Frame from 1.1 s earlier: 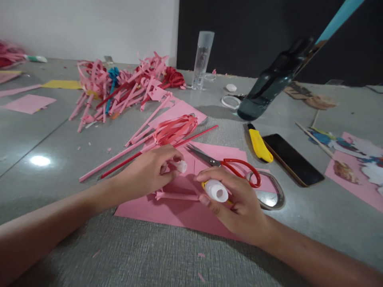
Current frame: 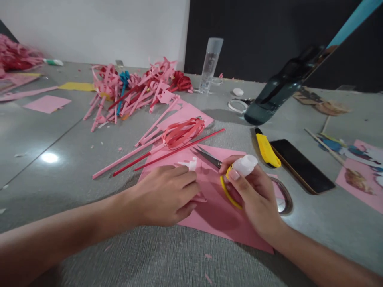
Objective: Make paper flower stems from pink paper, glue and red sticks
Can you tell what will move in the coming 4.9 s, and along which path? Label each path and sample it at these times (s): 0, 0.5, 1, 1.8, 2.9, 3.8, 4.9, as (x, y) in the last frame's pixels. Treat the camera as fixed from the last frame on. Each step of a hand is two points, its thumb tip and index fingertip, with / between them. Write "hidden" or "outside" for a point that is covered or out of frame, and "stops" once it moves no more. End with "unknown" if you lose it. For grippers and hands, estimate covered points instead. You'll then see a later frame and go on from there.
small white glue bottle with yellow label: (241, 167) (235, 171) (230, 175) (228, 173) (232, 170) (232, 172) (232, 174)
short fringed pink paper tube: (194, 198) (187, 177) (192, 174) (191, 172) (190, 173) (190, 177) (189, 178)
left hand: (196, 201)/(190, 195) (190, 179)/(193, 177) (189, 172)/(195, 171) (192, 173)/(193, 171) (195, 176)/(195, 173) (197, 180)/(196, 175) (196, 179)/(196, 177)

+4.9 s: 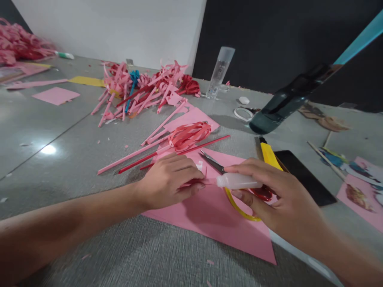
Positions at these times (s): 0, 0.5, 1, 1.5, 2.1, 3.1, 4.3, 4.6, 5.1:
small white glue bottle with yellow label: (240, 181) (237, 196) (238, 193) (235, 183) (234, 180) (284, 198) (234, 137) stops
white glue nozzle cap: (199, 166) (199, 166) (199, 166) (199, 166) (199, 166) (199, 166) (199, 166) (199, 166) (190, 164)
short fringed pink paper tube: (199, 182) (195, 194) (196, 192) (194, 188) (193, 184) (170, 217) (163, 230) (163, 234) (164, 235)
left hand: (203, 183)/(203, 181) (201, 192)/(201, 190) (201, 192)/(200, 190) (200, 189)/(201, 185) (199, 186)/(201, 182) (168, 247)/(178, 244) (164, 251)/(167, 251) (163, 254)/(164, 256) (163, 262)/(166, 262)
right hand: (234, 188)/(225, 174) (239, 199)/(226, 183) (239, 196)/(226, 181) (230, 191)/(223, 173) (228, 188)/(223, 173) (283, 217)/(280, 192) (240, 138)/(243, 129) (196, 162)/(192, 156) (195, 163)/(192, 166)

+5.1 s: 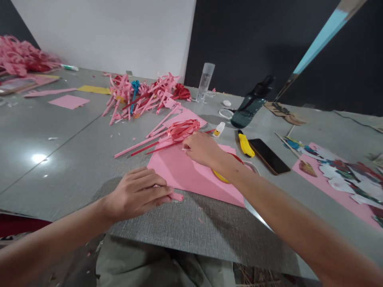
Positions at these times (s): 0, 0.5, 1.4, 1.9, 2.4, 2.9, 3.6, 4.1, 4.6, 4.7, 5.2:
small white glue bottle with yellow label: (219, 130) (219, 130) (219, 130) (219, 130) (219, 130) (219, 130) (219, 130) (222, 131) (225, 123) stops
white glue nozzle cap: (185, 149) (231, 117) (227, 119) (224, 119) (225, 119) (225, 118) (228, 119) (232, 120) (233, 112) (233, 111) (236, 106)
left hand: (170, 197)/(172, 194) (167, 195)/(171, 192) (170, 198)/(173, 196) (171, 201)/(174, 198) (170, 199)/(172, 197) (169, 198)/(172, 198) (218, 133)/(215, 123) (226, 134)/(220, 133) (229, 130)/(221, 127) (228, 130)/(221, 127) (231, 126)/(223, 125)
right hand: (189, 148)/(187, 151) (230, 111)/(233, 112) (222, 119)/(223, 119) (221, 119)/(223, 120) (221, 120)/(222, 119) (220, 119)/(223, 119) (224, 120)/(226, 121) (228, 118)/(230, 120) (230, 114)/(233, 116) (230, 114)/(233, 116) (228, 109)/(231, 111)

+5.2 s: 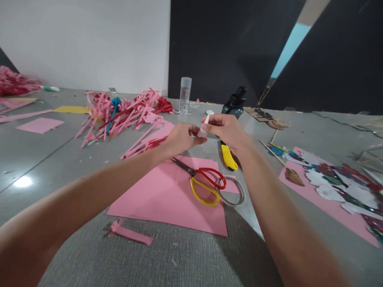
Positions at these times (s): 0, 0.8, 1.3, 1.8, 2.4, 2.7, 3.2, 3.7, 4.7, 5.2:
small white glue bottle with yellow label: (201, 135) (203, 131) (203, 131) (203, 131) (204, 137) (203, 137) (208, 133) (211, 131) (216, 130) (211, 131)
white glue nozzle cap: (206, 121) (209, 118) (210, 117) (207, 116) (206, 122) (204, 123) (211, 123) (214, 122) (210, 119) (214, 123)
left hand: (207, 140)/(199, 139) (208, 136)/(199, 135) (209, 137)/(198, 137) (209, 134)/(200, 138) (210, 139)/(200, 142) (208, 140)/(197, 144) (209, 138)/(202, 139) (214, 136)/(206, 137) (216, 133)/(205, 136) (213, 134)/(208, 133)
right hand: (198, 125)/(203, 126) (199, 120)/(207, 121) (202, 122)/(205, 116) (205, 121)/(205, 108) (203, 126)/(204, 111) (202, 129)/(205, 115) (207, 125)/(210, 119) (207, 124)/(211, 115) (213, 121)/(220, 109) (221, 117)/(224, 111)

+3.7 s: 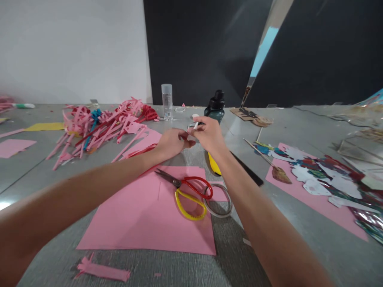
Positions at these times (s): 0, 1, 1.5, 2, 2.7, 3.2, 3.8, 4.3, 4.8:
short fringed pink paper tube: (104, 271) (104, 271) (104, 271) (104, 271) (104, 271) (101, 269) (108, 263) (106, 265) (107, 267)
long red stick: (158, 165) (158, 165) (158, 165) (158, 165) (125, 182) (147, 158) (182, 150) (140, 243) (125, 246)
left hand: (196, 142)/(189, 144) (198, 138)/(187, 143) (198, 139)/(193, 138) (158, 157)/(164, 141) (104, 219)/(112, 221) (84, 263)/(97, 259) (98, 266)/(101, 264) (101, 267)/(101, 269) (101, 265)/(100, 269)
right hand: (188, 130)/(191, 120) (193, 127)/(199, 113) (200, 121)/(203, 116) (174, 140)/(171, 142) (174, 157)/(169, 160) (201, 164)/(198, 162) (201, 168)/(204, 160) (163, 213)/(174, 208) (175, 194)/(173, 204)

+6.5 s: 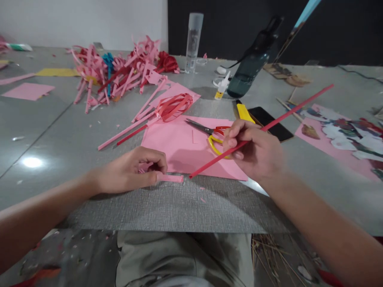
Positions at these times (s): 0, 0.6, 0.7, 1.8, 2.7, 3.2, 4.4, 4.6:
short fringed pink paper tube: (163, 176) (157, 176) (159, 176) (164, 166) stops
long red stick: (263, 129) (256, 132) (258, 133) (283, 131) (280, 148) (277, 153) (260, 156) (252, 155)
left hand: (161, 174)/(157, 178) (160, 173)/(153, 177) (161, 172)/(152, 176) (164, 163)/(159, 170) stops
right hand: (233, 135)/(237, 137) (242, 134)/(244, 131) (243, 134)/(244, 131) (241, 132)/(247, 134) (228, 144)/(219, 149) (203, 159)/(203, 155) (198, 181)/(206, 160) (197, 181)/(204, 161)

